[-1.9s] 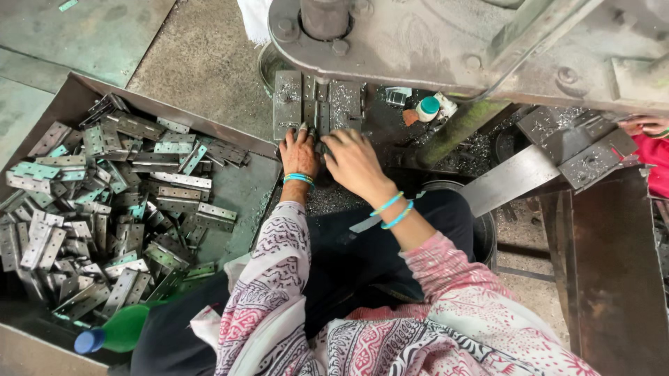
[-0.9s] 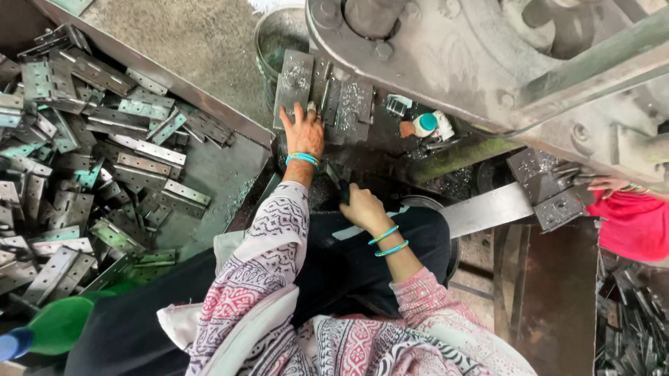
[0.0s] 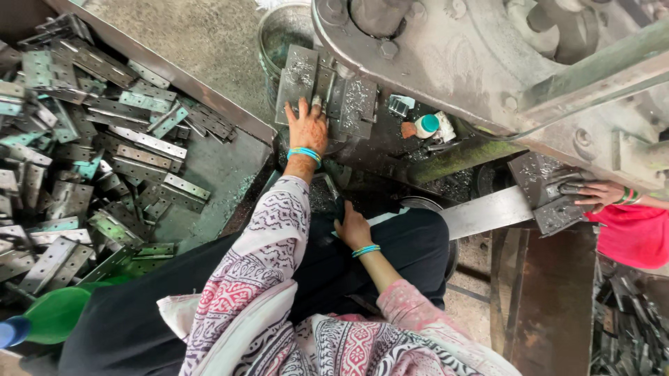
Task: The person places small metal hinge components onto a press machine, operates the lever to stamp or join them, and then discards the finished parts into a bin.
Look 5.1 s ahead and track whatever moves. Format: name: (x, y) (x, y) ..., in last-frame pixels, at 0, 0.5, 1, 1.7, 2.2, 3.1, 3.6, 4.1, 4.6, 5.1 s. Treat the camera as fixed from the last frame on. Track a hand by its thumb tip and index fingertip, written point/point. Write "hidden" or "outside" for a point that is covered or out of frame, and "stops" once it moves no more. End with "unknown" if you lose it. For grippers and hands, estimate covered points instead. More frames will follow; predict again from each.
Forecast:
press lever handle: (333, 194) (339, 186) (336, 182) (333, 188) (339, 182) (344, 159) (344, 159) (337, 181) (337, 181) (335, 192)
steel hinge: (329, 90) (332, 81) (327, 81) (324, 102) (321, 125) (323, 105) (319, 110) (326, 104) (324, 99) (327, 95)
left hand: (323, 121)/(321, 112) (329, 114)/(324, 104) (324, 115)/(321, 105) (319, 134)/(314, 124) (311, 153)/(312, 141) (298, 128)/(291, 102) (321, 139)/(311, 125) (319, 130)/(316, 122) (320, 130)/(317, 123) (321, 128)/(318, 118)
right hand: (335, 220)/(346, 202) (341, 216)/(351, 198) (340, 209)/(350, 187) (337, 215)/(347, 192) (339, 206)/(352, 180) (339, 110)/(339, 96) (334, 135)/(322, 110) (339, 206)/(352, 183) (343, 204)/(354, 193) (336, 211)/(348, 198)

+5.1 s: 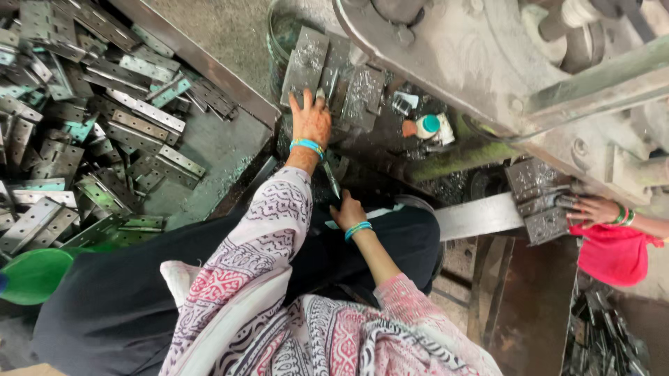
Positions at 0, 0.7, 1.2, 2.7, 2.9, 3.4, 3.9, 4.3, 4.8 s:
press lever handle: (332, 183) (331, 173) (337, 179) (325, 179) (327, 177) (333, 171) (334, 163) (332, 164) (331, 176)
steel hinge: (333, 86) (333, 69) (341, 68) hidden hidden hidden hidden hidden hidden
steel hinge: (179, 167) (179, 167) (179, 167) (151, 171) (170, 152) (330, 101) (331, 70) (328, 66) (332, 61)
left hand: (324, 118)/(322, 108) (322, 100)/(321, 89) (333, 101)/(329, 94) (189, 167)/(155, 172) (196, 154)/(155, 153) (318, 115)/(312, 91) (321, 110)/(319, 106) (324, 106)/(321, 101) (323, 97)/(321, 96)
right hand: (330, 203)/(343, 191) (333, 199)/(345, 182) (334, 198)/(348, 180) (328, 197)/(338, 177) (330, 197)/(342, 175) (332, 196)/(344, 177) (332, 190)/(344, 168) (334, 190)/(344, 169) (332, 197)/(344, 178)

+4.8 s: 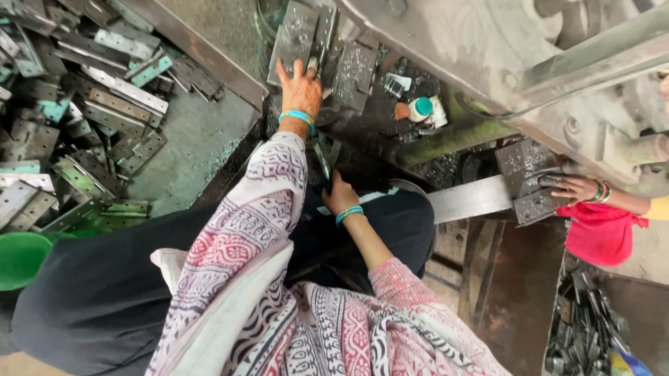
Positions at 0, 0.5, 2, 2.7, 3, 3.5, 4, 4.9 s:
press lever handle: (324, 167) (334, 159) (345, 140) (319, 179) (325, 167) (322, 179) (318, 182) (319, 168)
steel hinge: (326, 47) (322, 106) (324, 89) (318, 61) (325, 55) (324, 61) (321, 60) (321, 50)
left hand: (315, 86)/(313, 84) (305, 129)/(308, 113) (303, 123)/(306, 105) (314, 110)/(309, 104) (315, 103)/(312, 97) (314, 95)/(312, 88) (312, 92)/(311, 85) (313, 88)/(309, 81)
right hand: (324, 189)/(336, 169) (327, 176)/(338, 151) (332, 139)/(352, 127) (315, 204)/(329, 188) (325, 194)/(339, 182) (320, 197)/(335, 178) (315, 206)/(330, 187) (320, 193)/(331, 180)

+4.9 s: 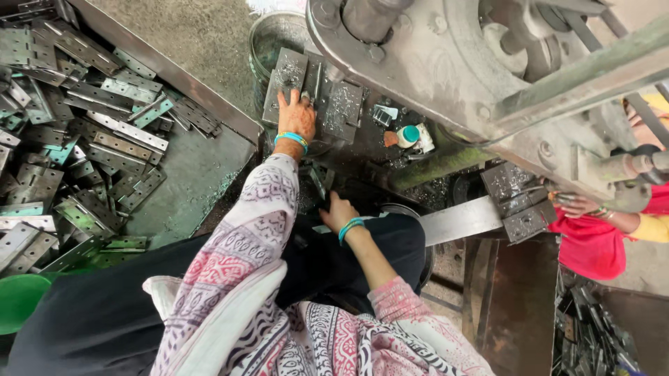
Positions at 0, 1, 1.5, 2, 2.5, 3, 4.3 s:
press lever handle: (319, 186) (323, 170) (323, 170) (321, 198) (322, 193) (323, 194) (315, 192)
steel hinge: (317, 81) (331, 119) (314, 115) (317, 105) (319, 91) (320, 90) hidden
left hand: (312, 115)/(308, 109) (304, 130)/(302, 115) (313, 140)/(307, 130) (316, 128)/(310, 121) (312, 119)/(310, 112) (312, 116)/(312, 110) (184, 175)/(163, 159)
right hand: (321, 212)/(333, 199) (346, 128)/(355, 119) (325, 154)/(324, 135) (319, 222)/(330, 203) (322, 221)/(332, 198) (323, 222)/(331, 202) (321, 212)/(331, 187)

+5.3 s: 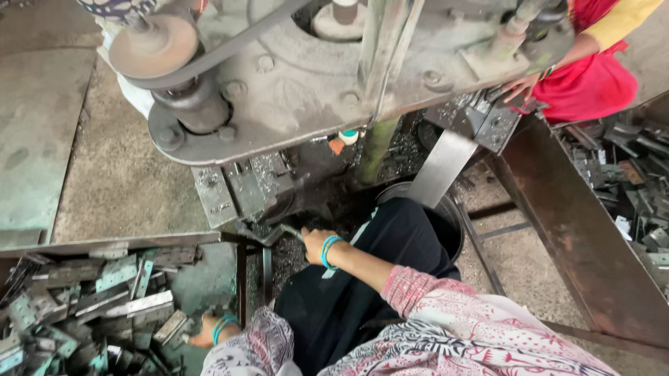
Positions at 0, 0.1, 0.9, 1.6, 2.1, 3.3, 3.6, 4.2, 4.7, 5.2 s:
press lever handle: (293, 232) (289, 236) (296, 236) (309, 241) (309, 242) (311, 247) (303, 240) (293, 227) (297, 234) (299, 235)
steel hinge: (194, 326) (186, 321) (246, 195) (239, 181) (235, 181) (233, 172) (238, 182) (246, 220) (246, 206) (240, 188)
left hand: (209, 310)/(183, 334) (200, 305)/(167, 322) (264, 225)/(256, 206) (258, 204)/(251, 198) (252, 200)/(248, 192) (250, 187)/(243, 179) (258, 206)/(250, 197) (255, 222)/(248, 211) (242, 219)/(229, 201) (259, 205)/(255, 200)
right hand: (310, 253)/(307, 231) (308, 255)/(307, 235) (312, 256)/(310, 232) (326, 264)/(321, 236) (326, 265)/(323, 239) (327, 269)/(322, 243) (318, 261)/(315, 239) (294, 231)/(294, 207) (280, 200)/(276, 192) (309, 252)/(303, 218)

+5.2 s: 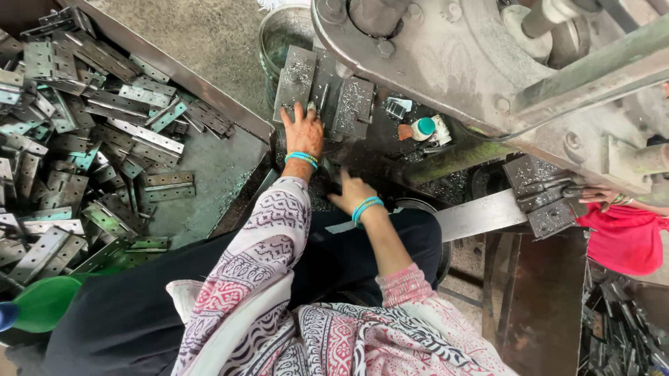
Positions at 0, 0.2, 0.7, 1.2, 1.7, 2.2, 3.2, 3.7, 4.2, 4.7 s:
press lever handle: (332, 178) (328, 193) (333, 190) (333, 189) (333, 184) (344, 190) (337, 182) (335, 181) stops
steel hinge: (323, 100) (321, 98) (327, 91) (327, 80) (326, 75) (278, 114) hidden hidden hidden hidden
steel hinge: (169, 186) (169, 186) (169, 186) (169, 186) (169, 186) (169, 186) (203, 188) (239, 127) (326, 107) (325, 93)
left hand: (317, 126)/(314, 119) (316, 127)/(313, 122) (322, 116)/(320, 109) (321, 107)/(320, 101) (321, 110)/(320, 101) (279, 124)/(276, 103) (215, 197)/(197, 175) (248, 137)/(227, 110) (324, 135)/(317, 122) (319, 124)/(318, 120)
right hand: (332, 198)/(345, 166) (326, 218)/(338, 193) (333, 214)/(343, 191) (334, 216)/(344, 194) (334, 209)/(343, 187) (339, 208)/(349, 185) (336, 205)/(347, 182) stops

